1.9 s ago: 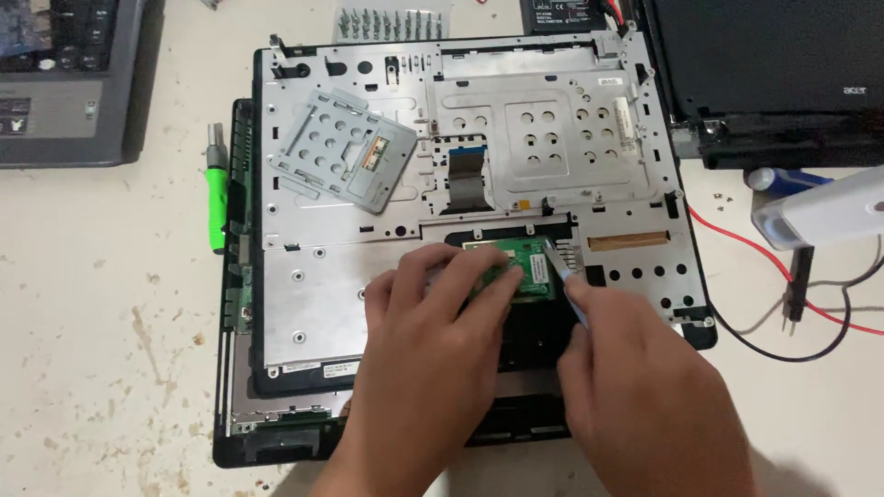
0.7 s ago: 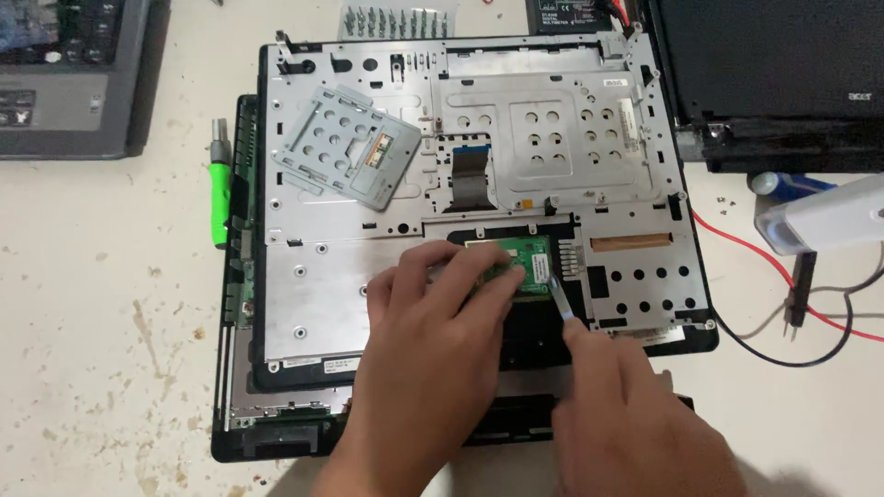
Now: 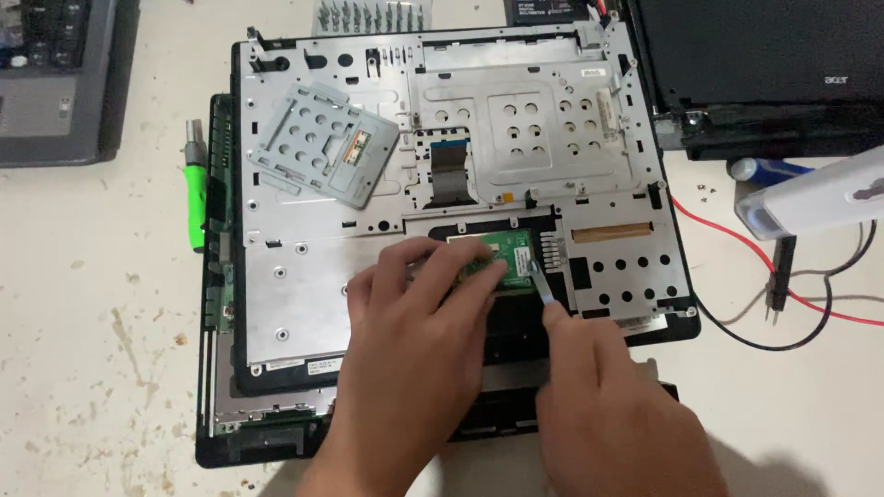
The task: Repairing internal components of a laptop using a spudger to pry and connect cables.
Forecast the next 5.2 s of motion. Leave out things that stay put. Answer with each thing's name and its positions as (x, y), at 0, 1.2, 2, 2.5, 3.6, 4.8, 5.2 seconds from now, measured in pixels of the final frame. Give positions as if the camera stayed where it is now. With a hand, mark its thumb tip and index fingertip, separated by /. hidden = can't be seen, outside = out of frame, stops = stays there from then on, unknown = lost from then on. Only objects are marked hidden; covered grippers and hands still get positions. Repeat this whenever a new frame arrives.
light blue handled pry tool with metal tip: (547, 298) (547, 300) (554, 307) (543, 299) (522, 277) (528, 294) (529, 283)
right hand: (566, 392)/(558, 323) (564, 398)/(559, 323) (577, 402)/(564, 331) (562, 386)/(556, 317) (537, 354)/(536, 300) (543, 372)/(542, 311) (540, 358)/(539, 299)

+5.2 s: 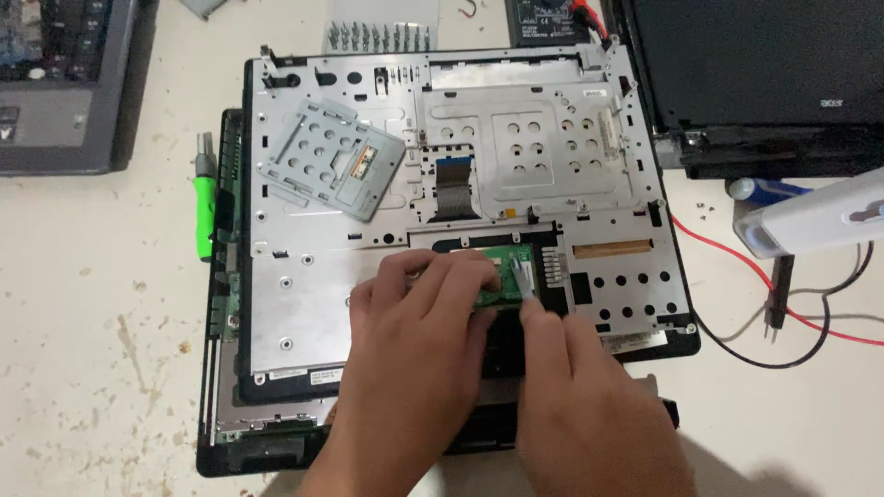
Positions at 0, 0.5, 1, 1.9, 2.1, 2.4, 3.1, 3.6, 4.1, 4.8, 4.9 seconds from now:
light blue handled pry tool with metal tip: (528, 294) (529, 295) (529, 289) (592, 290) (606, 274) (601, 277) (582, 269) (607, 261) (579, 261) (563, 255) (551, 257)
left hand: (485, 321)/(496, 278) (489, 318)/(496, 280) (485, 321)/(496, 276) (520, 370)/(504, 292) (538, 385)/(505, 294) (539, 388)/(505, 295) (534, 385)/(504, 292) (536, 387)/(505, 295) (532, 386)/(505, 293) (541, 387)/(508, 297) (534, 383)/(505, 292)
right hand: (537, 368)/(537, 310) (540, 379)/(541, 316) (540, 368)/(541, 304) (615, 327)/(584, 282) (596, 289)/(589, 272) (594, 285)/(574, 265) (585, 274)/(560, 257) (602, 264)/(581, 249) (583, 267)/(558, 258) (579, 265)/(551, 260) (555, 266)/(531, 260)

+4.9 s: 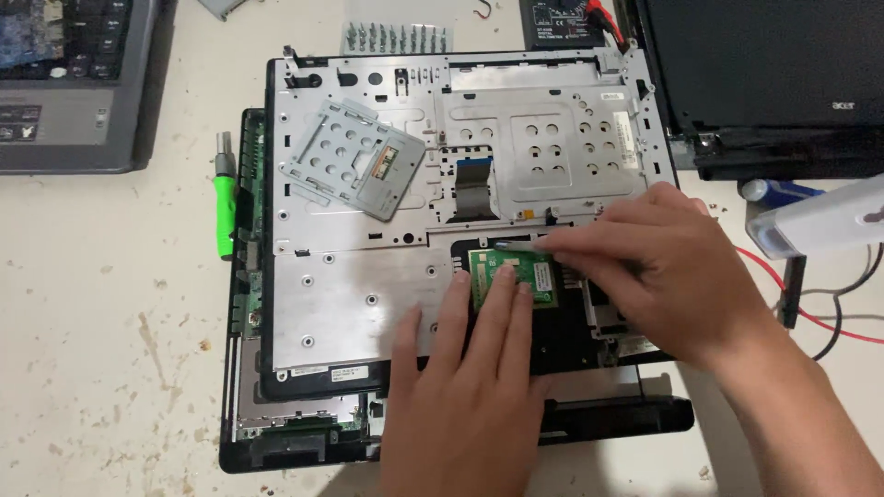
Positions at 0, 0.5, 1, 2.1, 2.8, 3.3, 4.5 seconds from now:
light blue handled pry tool with metal tip: (564, 253) (564, 253) (594, 251) (596, 260) (615, 256) (549, 263) (527, 270)
left hand: (547, 377)/(520, 286) (545, 376)/(519, 289) (543, 380)/(519, 289) (550, 379)/(523, 284) (552, 381)/(522, 282) (551, 394)/(514, 285) (565, 397)/(513, 284)
right hand: (568, 261)/(544, 256) (569, 264)/(544, 256) (593, 264)/(576, 261) (595, 268)/(573, 256) (615, 264)/(596, 254) (542, 268)/(524, 261) (536, 279)/(514, 267)

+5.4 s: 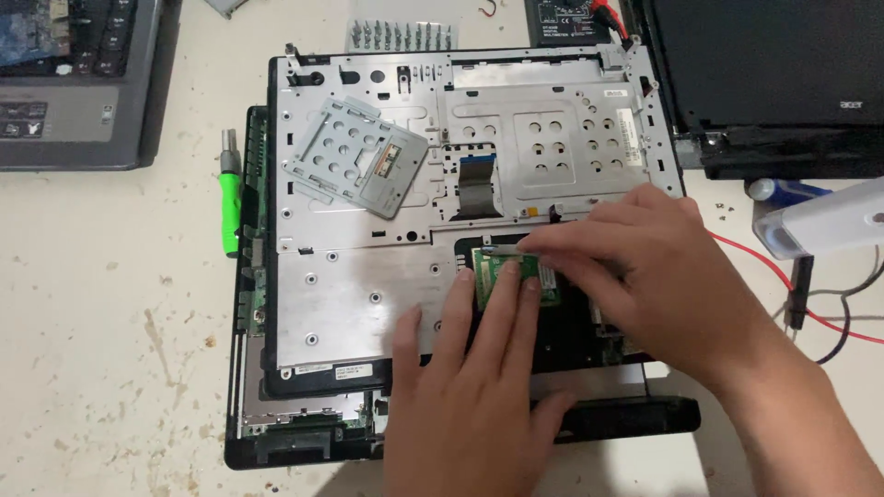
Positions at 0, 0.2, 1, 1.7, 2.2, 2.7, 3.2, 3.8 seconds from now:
light blue handled pry tool with metal tip: (550, 257) (559, 250) (569, 282) (535, 262) (510, 289) (503, 318) (501, 297) (497, 308)
left hand: (569, 395)/(522, 281) (556, 359)/(525, 284) (492, 297)/(502, 279) (467, 322)/(476, 280) (479, 312)/(477, 286) (465, 305)/(459, 286) (462, 305)/(456, 285) (462, 297)/(453, 291)
right hand: (557, 264)/(529, 256) (554, 268)/(561, 240) (568, 297)/(544, 284) (552, 279)/(508, 259) (530, 310)/(500, 263) (494, 372)/(491, 282) (483, 346)/(484, 259) (487, 351)/(481, 261)

